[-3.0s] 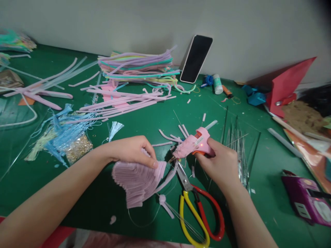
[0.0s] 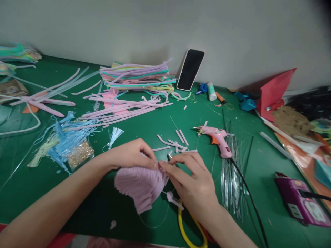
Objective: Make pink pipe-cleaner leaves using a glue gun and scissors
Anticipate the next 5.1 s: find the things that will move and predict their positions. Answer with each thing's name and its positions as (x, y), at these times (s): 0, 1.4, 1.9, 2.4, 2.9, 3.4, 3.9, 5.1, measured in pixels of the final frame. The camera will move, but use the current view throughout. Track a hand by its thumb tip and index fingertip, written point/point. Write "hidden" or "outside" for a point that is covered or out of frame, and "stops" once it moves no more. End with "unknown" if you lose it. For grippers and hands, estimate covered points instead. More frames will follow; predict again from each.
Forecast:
right hand: (171, 166)/(159, 164) (173, 172)/(169, 161) (160, 165)/(167, 169) (161, 177)/(164, 159) (163, 178)/(170, 175) (165, 169)/(168, 170) (166, 162)/(167, 166) (184, 150)/(183, 158)

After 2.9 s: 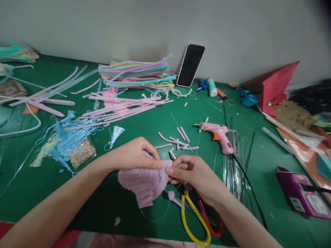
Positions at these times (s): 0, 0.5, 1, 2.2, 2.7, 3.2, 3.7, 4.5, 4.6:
pink pipe-cleaner leaf: (145, 181) (145, 181) (145, 179) (146, 178) (145, 179) (143, 179) (144, 176) (157, 138) (169, 127)
left hand: (163, 169)/(159, 169) (164, 169)/(159, 170) (162, 167)/(159, 167) (162, 166)/(159, 165) (162, 166)/(158, 166) (163, 167)/(159, 167) (161, 163)/(158, 164) (146, 144)/(152, 144) (147, 132)/(152, 116)
right hand: (165, 174)/(172, 171) (167, 166)/(170, 167) (168, 159)/(169, 163) (186, 146)/(185, 155) (167, 170)/(168, 172) (160, 172)/(167, 175) (159, 181)/(163, 180) (175, 155)/(172, 151) (177, 149)/(177, 146)

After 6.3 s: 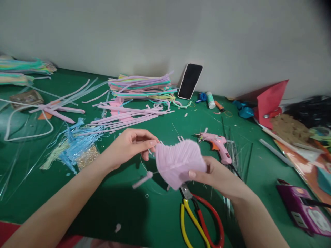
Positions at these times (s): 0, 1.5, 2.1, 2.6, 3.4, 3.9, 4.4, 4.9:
pink pipe-cleaner leaf: (179, 163) (179, 157) (179, 154) (174, 153) (157, 153) stops
left hand: (159, 143)/(159, 145) (143, 118)/(135, 101) (166, 149)/(163, 153) (168, 147)/(168, 145) (163, 144)/(164, 141) (163, 145)/(164, 142) stops
right hand: (189, 168)/(181, 155) (187, 137)/(186, 141) (174, 149)/(173, 145) (171, 150)/(168, 144) (178, 145)/(177, 146) (175, 147)/(174, 150) (172, 151)/(173, 156) (171, 152)/(172, 158)

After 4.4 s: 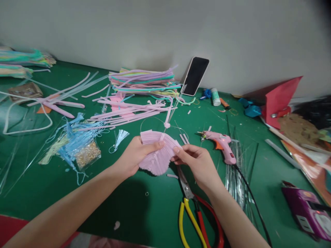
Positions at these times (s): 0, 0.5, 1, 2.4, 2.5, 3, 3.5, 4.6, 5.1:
pink pipe-cleaner leaf: (157, 152) (158, 152) (164, 137) (168, 134) (168, 134) (209, 110) (153, 124) (146, 133) (146, 134)
red and yellow scissors: (191, 205) (191, 205) (191, 205) (191, 205) (191, 205) (191, 205) (191, 205) (217, 192) (204, 180)
left hand: (166, 143)/(165, 141) (166, 144)/(166, 142) (163, 140)/(163, 134) (154, 140)/(151, 144) (155, 142)/(151, 144) (144, 121)/(151, 124) (152, 136)/(156, 123) (142, 123)/(147, 123) (143, 125)/(148, 124)
right hand: (174, 149)/(175, 155) (172, 151)/(174, 156) (177, 146)/(174, 145) (179, 145)/(179, 148) (178, 146)/(179, 149) (203, 134)/(204, 133) (174, 147)/(169, 138) (210, 195)/(209, 177) (198, 176)/(198, 164)

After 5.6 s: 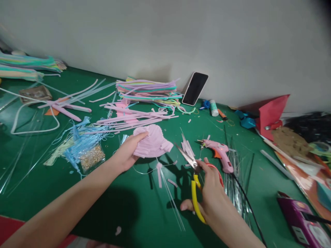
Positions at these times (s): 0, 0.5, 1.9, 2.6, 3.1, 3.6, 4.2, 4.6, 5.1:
red and yellow scissors: (199, 176) (194, 172) (198, 161) (195, 158) (198, 159) (195, 169) (190, 177) stops
left hand: (150, 133)/(153, 133) (150, 134)/(153, 134) (152, 135)/(156, 130) (152, 135)/(154, 135) (150, 136)/(150, 137) (150, 134)/(151, 135) (154, 137)/(155, 139) stops
right hand: (177, 195)/(196, 162) (175, 187)/(192, 159) (194, 163)/(198, 151) (190, 157)/(198, 157) (192, 156)/(201, 156) (193, 169)/(196, 165) (174, 143)/(177, 152) (173, 148)/(175, 160) (174, 150)/(177, 162)

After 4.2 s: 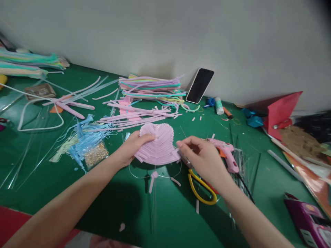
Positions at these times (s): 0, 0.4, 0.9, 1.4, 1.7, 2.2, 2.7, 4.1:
pink pipe-cleaner leaf: (158, 144) (158, 144) (159, 145) (158, 145) (158, 145) (170, 133) (168, 137) (165, 136)
left hand: (158, 135)/(159, 137) (158, 136)/(158, 137) (159, 136)/(160, 138) (160, 137)/(160, 140) (159, 136)/(160, 139) (163, 141)/(169, 139) (168, 147)/(171, 144) (167, 146)/(171, 143)
right hand: (178, 141)/(181, 151) (177, 146)/(179, 158) (178, 148)/(181, 160) (174, 152)/(178, 156) (171, 155)/(179, 158) (187, 142)/(187, 155) (187, 141)/(185, 157) (183, 148)/(185, 152)

